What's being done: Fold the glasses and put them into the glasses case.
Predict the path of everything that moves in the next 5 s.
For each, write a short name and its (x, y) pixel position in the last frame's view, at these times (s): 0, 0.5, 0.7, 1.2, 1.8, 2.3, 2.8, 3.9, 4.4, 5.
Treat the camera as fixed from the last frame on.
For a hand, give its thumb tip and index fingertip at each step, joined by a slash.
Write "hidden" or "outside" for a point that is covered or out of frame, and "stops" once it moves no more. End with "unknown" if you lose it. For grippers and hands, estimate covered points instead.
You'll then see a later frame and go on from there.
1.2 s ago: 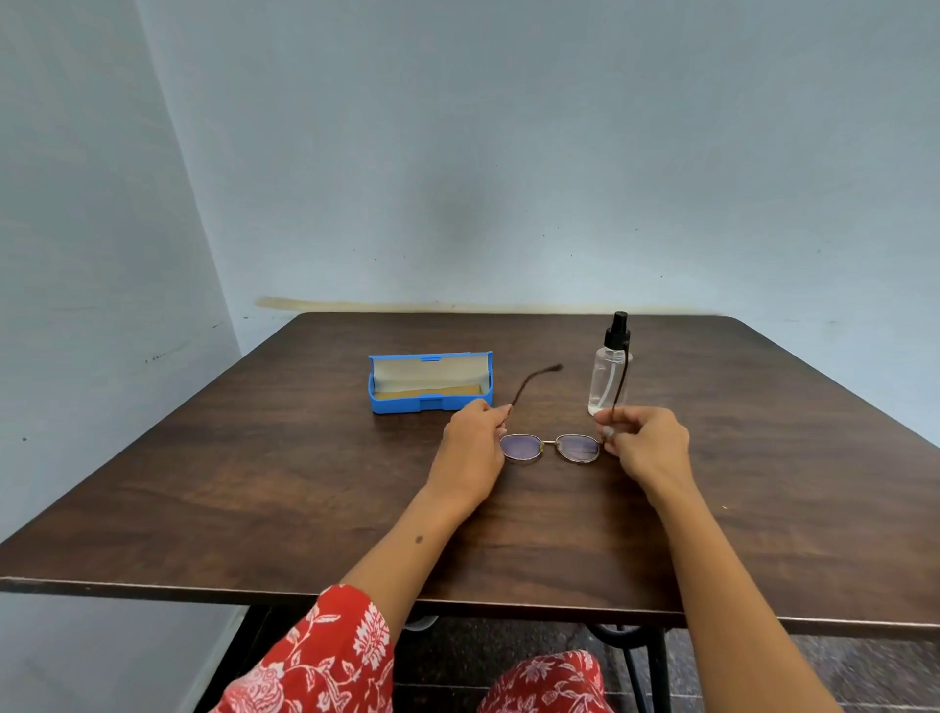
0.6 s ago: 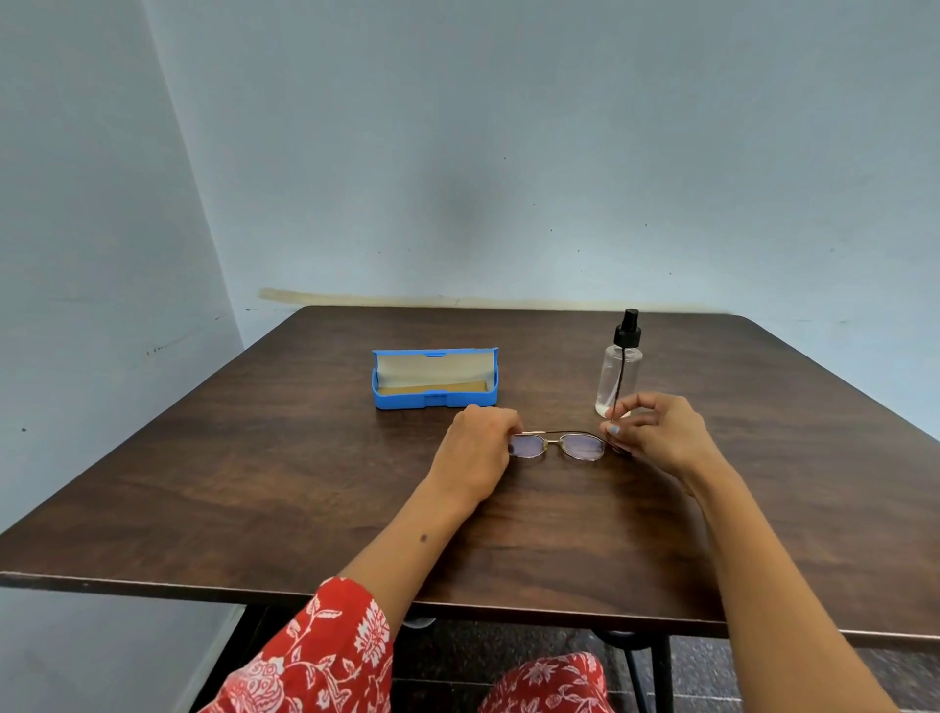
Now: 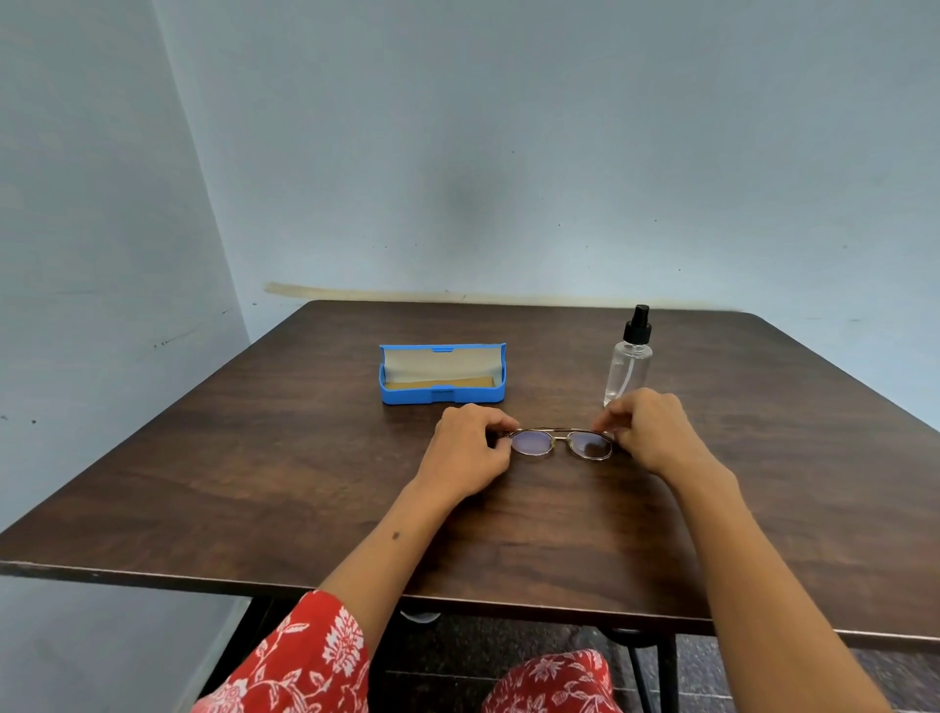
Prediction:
thin metal-framed glasses: (560, 442) (528, 404) (510, 405) (457, 406) (441, 371) (442, 377) (443, 381) (443, 381) hidden hidden
blue glasses case: (442, 378) (442, 378) (442, 378) (442, 378) (442, 378) (442, 378) (442, 378) (491, 380) (510, 390) (511, 396)
left hand: (507, 439)/(520, 424) (463, 395)/(470, 397) (450, 416)/(453, 403) (398, 411)/(404, 405) (391, 368)/(388, 362) (390, 370)/(389, 365) (392, 375)/(391, 362) (423, 326)/(435, 344) (495, 362)/(453, 358) (498, 381)/(459, 362)
right hand: (619, 429)/(592, 428) (586, 419)/(580, 408) (569, 415)/(563, 408) (522, 430)/(512, 416) (489, 374)/(484, 373) (491, 373)/(492, 368) (497, 369)/(496, 366) (537, 331)/(553, 345) (532, 363)/(575, 365) (527, 379)/(572, 363)

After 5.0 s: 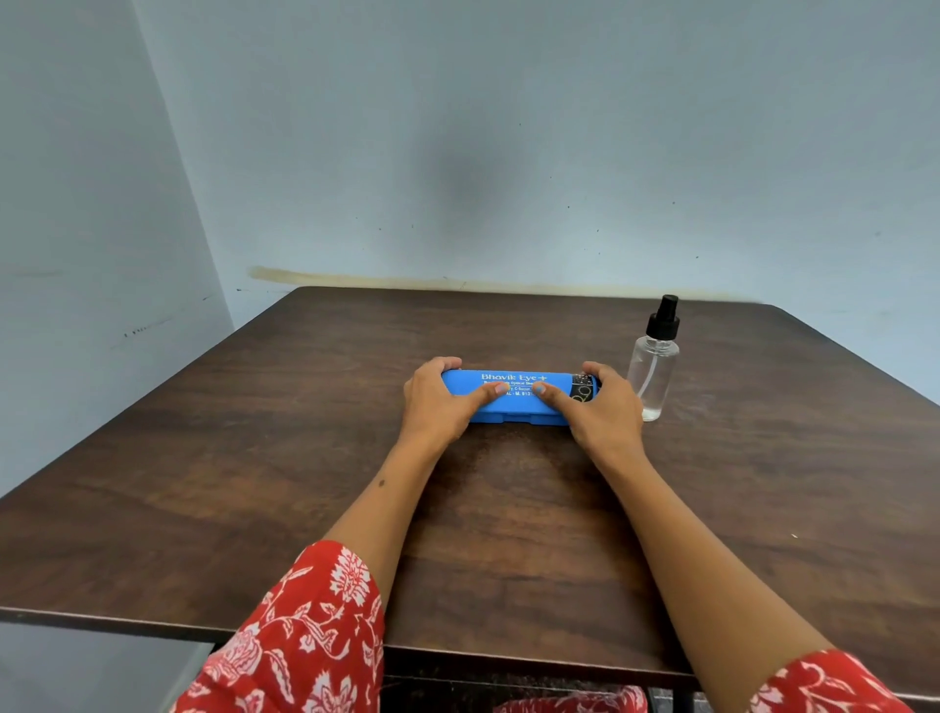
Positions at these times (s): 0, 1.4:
clear spray bottle with black nozzle: (655, 363) (632, 364)
right hand: (536, 378)/(585, 359) (602, 376)/(647, 365)

